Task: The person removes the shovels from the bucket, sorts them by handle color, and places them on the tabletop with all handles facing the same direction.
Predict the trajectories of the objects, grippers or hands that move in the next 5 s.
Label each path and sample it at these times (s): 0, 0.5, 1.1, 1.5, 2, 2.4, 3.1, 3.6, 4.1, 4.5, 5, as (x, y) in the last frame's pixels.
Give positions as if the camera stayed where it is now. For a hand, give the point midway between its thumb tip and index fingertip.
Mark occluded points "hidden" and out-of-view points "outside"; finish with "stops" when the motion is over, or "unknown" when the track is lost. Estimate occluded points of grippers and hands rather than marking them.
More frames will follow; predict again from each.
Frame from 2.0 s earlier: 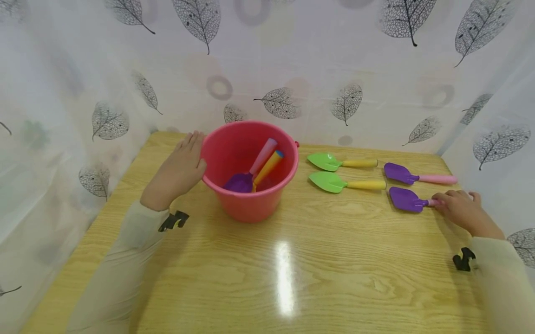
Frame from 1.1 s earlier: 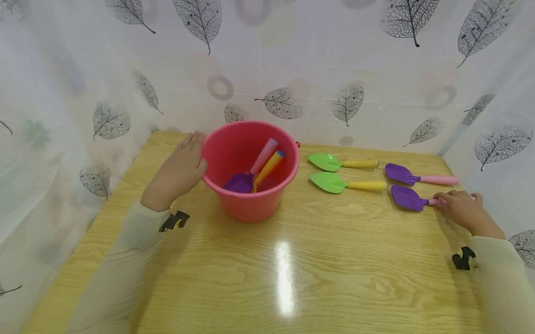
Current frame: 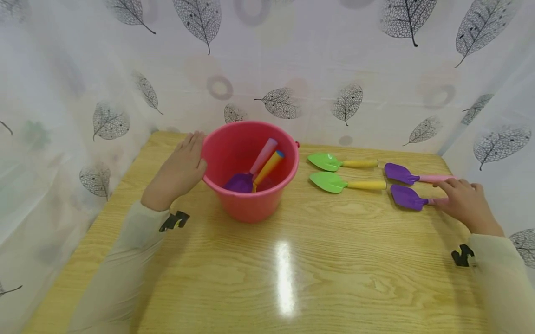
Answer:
purple shovel with pink handle: (250, 173) (250, 173) (250, 173) (250, 173) (250, 173) (250, 173) (250, 173) (250, 173) (249, 179) (245, 182) (244, 183)
right hand: (433, 194) (424, 184) (388, 166) (369, 153) (321, 146) (283, 149) (265, 160) (262, 158) (257, 166) (251, 171) (251, 175)

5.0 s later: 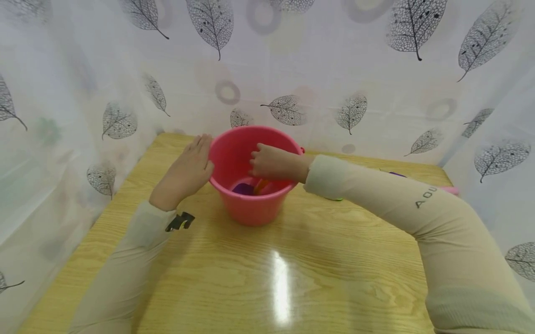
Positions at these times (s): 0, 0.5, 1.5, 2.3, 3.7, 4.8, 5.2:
purple shovel with pink handle: (250, 186) (251, 180) (254, 165) (257, 163) (285, 149) (327, 156) (339, 160)
right hand: (257, 179) (259, 170) (276, 151) (280, 154) (311, 146) (352, 155) (364, 161)

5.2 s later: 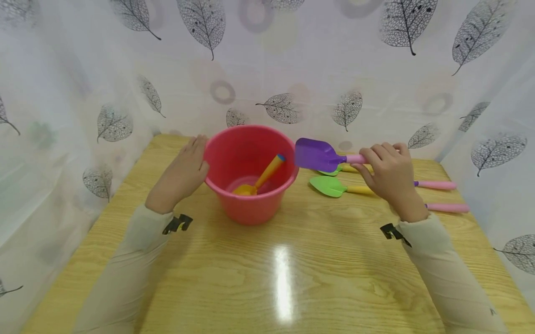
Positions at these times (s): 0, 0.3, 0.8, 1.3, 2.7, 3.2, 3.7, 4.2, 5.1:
purple shovel with pink handle: (333, 158) (341, 162) (353, 170) (368, 178) (409, 191) (419, 200) (427, 205) (433, 214) (432, 227)
right hand: (359, 158) (365, 162) (379, 171) (393, 178) (428, 196) (440, 204) (450, 208) (452, 218) (445, 228)

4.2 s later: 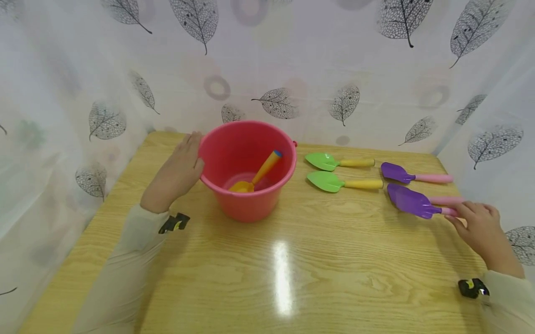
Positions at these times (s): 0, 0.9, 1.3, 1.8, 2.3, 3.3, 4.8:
purple shovel with pink handle: (430, 209) (428, 222) (428, 225) (428, 227) (429, 229) (430, 231) (459, 233)
right hand: (449, 212) (442, 222) (441, 225) (442, 228) (443, 231) (441, 232) (423, 211)

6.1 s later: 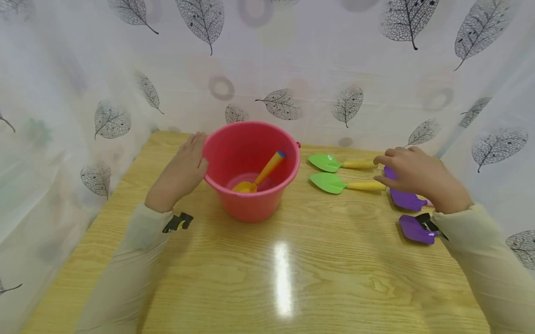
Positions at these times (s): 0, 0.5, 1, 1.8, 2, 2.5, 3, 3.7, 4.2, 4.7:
yellow shovel with blue-tipped handle: (257, 181) (257, 181) (257, 181) (257, 181) (257, 181) (256, 181) (256, 181) (248, 179) (247, 179) (246, 175)
right hand: (376, 174) (345, 159) (318, 149) (273, 160) (267, 163) (267, 167) (266, 167) (252, 165) (253, 167) (256, 158)

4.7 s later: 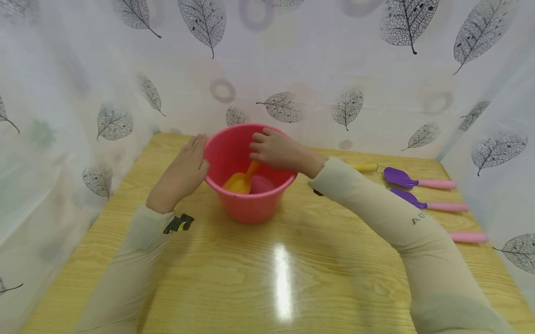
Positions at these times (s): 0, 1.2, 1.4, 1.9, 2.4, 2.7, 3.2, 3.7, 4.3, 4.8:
yellow shovel with blue-tipped handle: (247, 176) (262, 151) (265, 148) (286, 144) (308, 146) (318, 150) (328, 155) (336, 165) (344, 180) (346, 193)
right hand: (257, 160) (292, 140) (295, 139) (319, 139) (337, 144) (345, 149) (357, 156) (363, 165) (370, 181) (368, 192)

